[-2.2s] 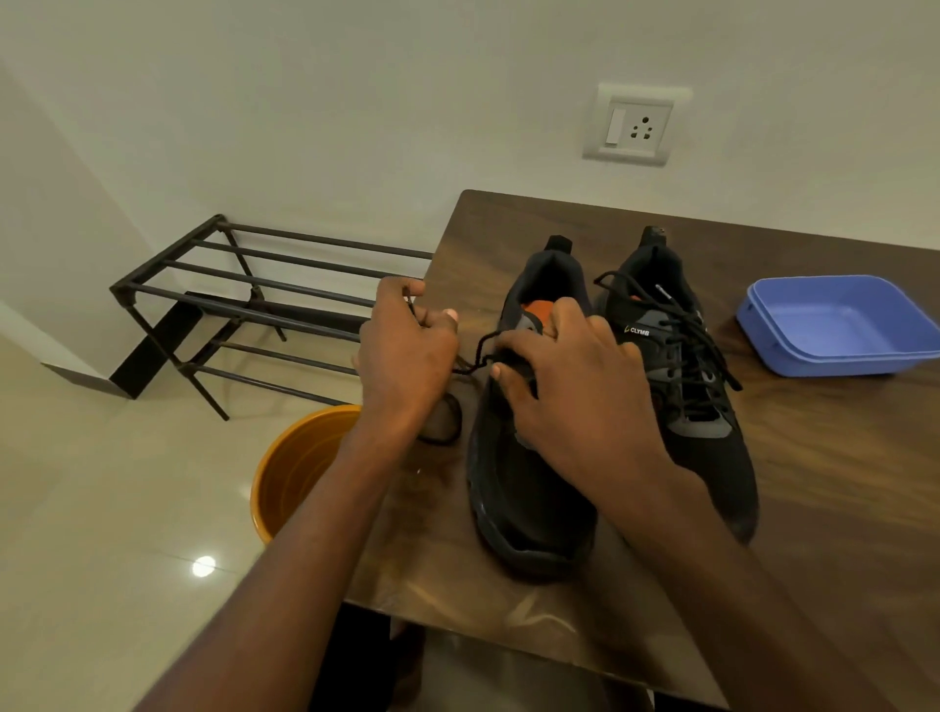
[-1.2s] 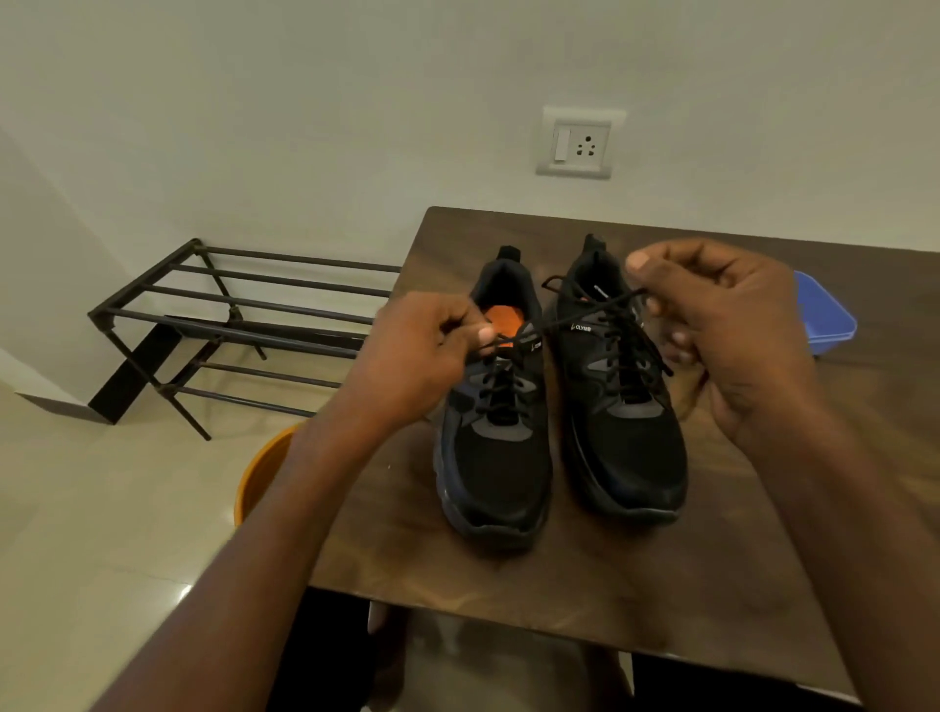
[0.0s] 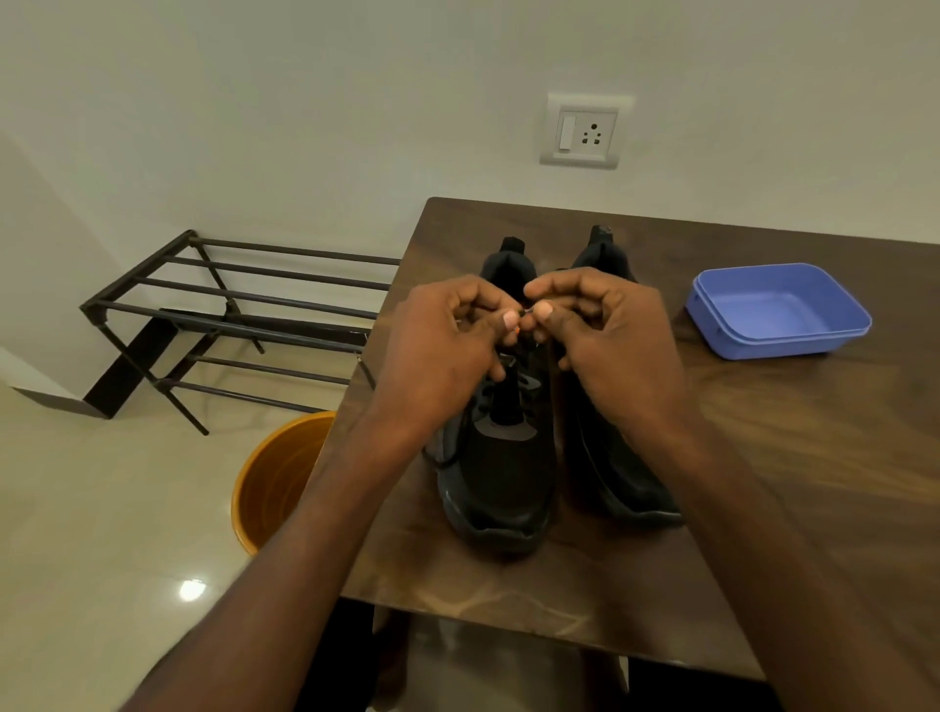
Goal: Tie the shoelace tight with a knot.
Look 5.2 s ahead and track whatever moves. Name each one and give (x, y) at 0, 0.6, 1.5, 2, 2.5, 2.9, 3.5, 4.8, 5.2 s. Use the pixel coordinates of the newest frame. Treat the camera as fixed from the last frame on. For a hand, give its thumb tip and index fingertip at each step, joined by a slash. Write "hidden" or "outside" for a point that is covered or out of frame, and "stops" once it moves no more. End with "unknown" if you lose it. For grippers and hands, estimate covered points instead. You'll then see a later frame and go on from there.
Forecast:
black shoelace: (521, 326) (522, 341) (526, 342) (506, 342) (514, 340) (512, 342) (517, 340) (503, 342) (517, 344)
left hand: (506, 309)/(514, 309) (509, 321)/(516, 317) (509, 325)/(522, 330) (468, 332)/(475, 309) (470, 336)/(470, 329) (466, 332)/(477, 324) (466, 334)/(473, 329) (480, 334)/(475, 321) (507, 331)/(511, 317)
right hand: (550, 306)/(533, 289) (549, 337)/(534, 315) (554, 336)/(533, 311) (543, 334)/(533, 336) (702, 269)/(706, 256) (578, 323)/(567, 329) (647, 310)/(632, 297) (529, 343)/(519, 352) (529, 356)/(541, 320)

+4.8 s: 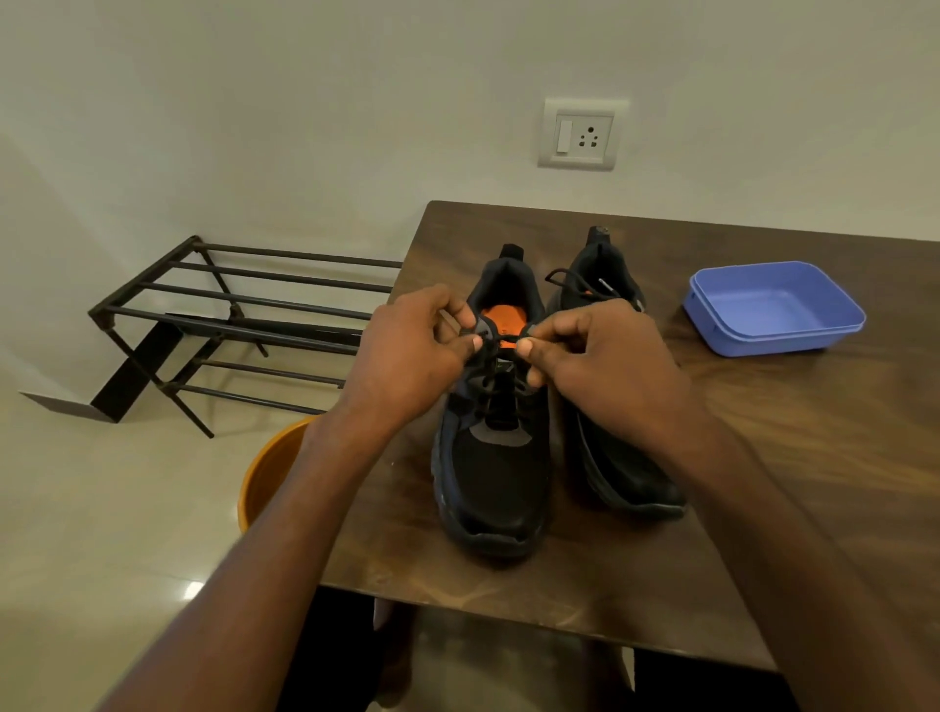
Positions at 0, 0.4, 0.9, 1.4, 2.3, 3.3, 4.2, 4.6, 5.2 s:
black shoelace: (502, 341) (516, 343) (483, 346) (483, 347) (510, 328) (508, 322) (507, 340) (503, 332) (514, 321)
left hand: (480, 333)/(475, 321) (506, 330)/(510, 316) (483, 286)/(475, 344) (478, 315)/(480, 329) (510, 317)/(513, 308) (460, 303)/(462, 323) (461, 324)/(447, 337) (478, 276)/(495, 299) (508, 302)/(495, 289)
right hand: (527, 341)/(518, 350) (528, 354)/(539, 318) (507, 358)/(478, 347) (469, 369)/(491, 332) (534, 305)/(513, 293) (569, 308)/(564, 319) (564, 347)/(549, 352) (531, 285)/(507, 306) (526, 308)/(520, 295)

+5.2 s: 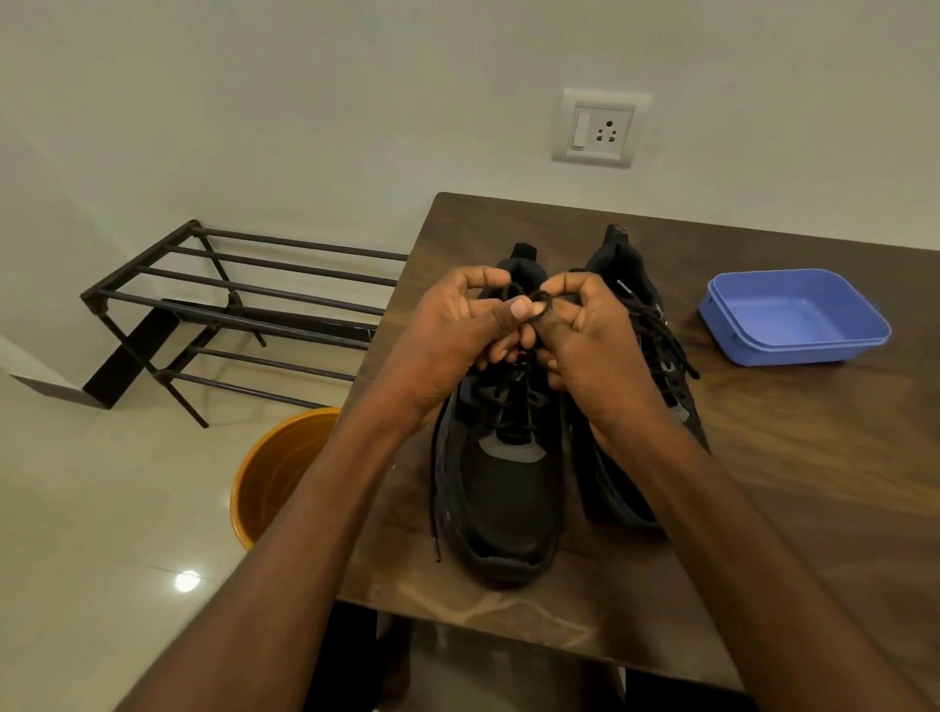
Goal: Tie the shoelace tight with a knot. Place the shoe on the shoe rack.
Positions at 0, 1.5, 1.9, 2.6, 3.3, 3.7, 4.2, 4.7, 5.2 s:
black sneaker: (502, 420) (502, 420) (502, 420) (502, 420) (502, 420) (514, 424) (531, 425) (511, 421) (559, 443)
black sneaker: (646, 382) (646, 382) (646, 382) (646, 382) (646, 382) (653, 390) (684, 400) (676, 420) (591, 347)
black shoelace: (529, 323) (527, 327) (516, 322) (517, 333) (521, 346) (519, 355) stops
left hand: (523, 303)/(509, 288) (518, 318)/(511, 322) (509, 320)/(511, 317) (465, 304)/(462, 312) (447, 320)/(453, 332) (507, 333)/(457, 345) (519, 316)/(479, 288) (657, 321)/(649, 313) (512, 305)/(499, 303)
right hand: (541, 309)/(536, 296) (540, 303)/(524, 328) (503, 329)/(526, 330) (624, 333)/(638, 331) (631, 358)/(659, 364) (644, 349)/(687, 311) (631, 388)/(659, 359) (476, 469)/(483, 386) (502, 519)/(521, 440)

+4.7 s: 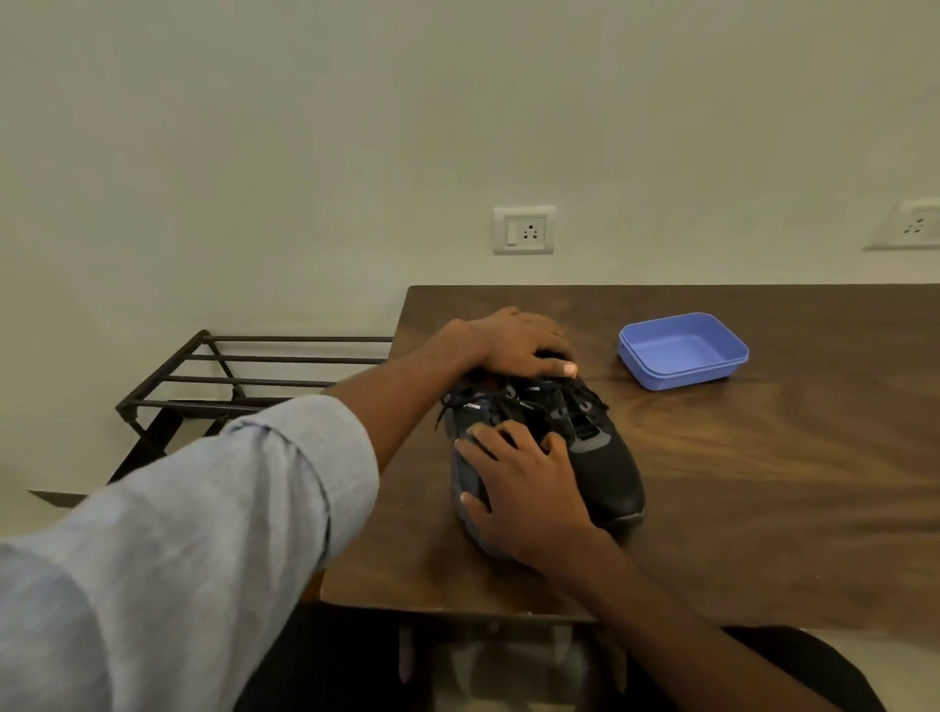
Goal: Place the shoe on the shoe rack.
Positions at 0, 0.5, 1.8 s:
black sneaker: (480, 452) (514, 460) (313, 385)
black sneaker: (580, 433) (520, 394) (357, 378)
left hand: (572, 370)/(571, 363) (472, 372)/(464, 371) (288, 394)/(286, 401)
right hand: (461, 489)/(458, 431) (484, 524)/(490, 466) (388, 396)/(384, 375)

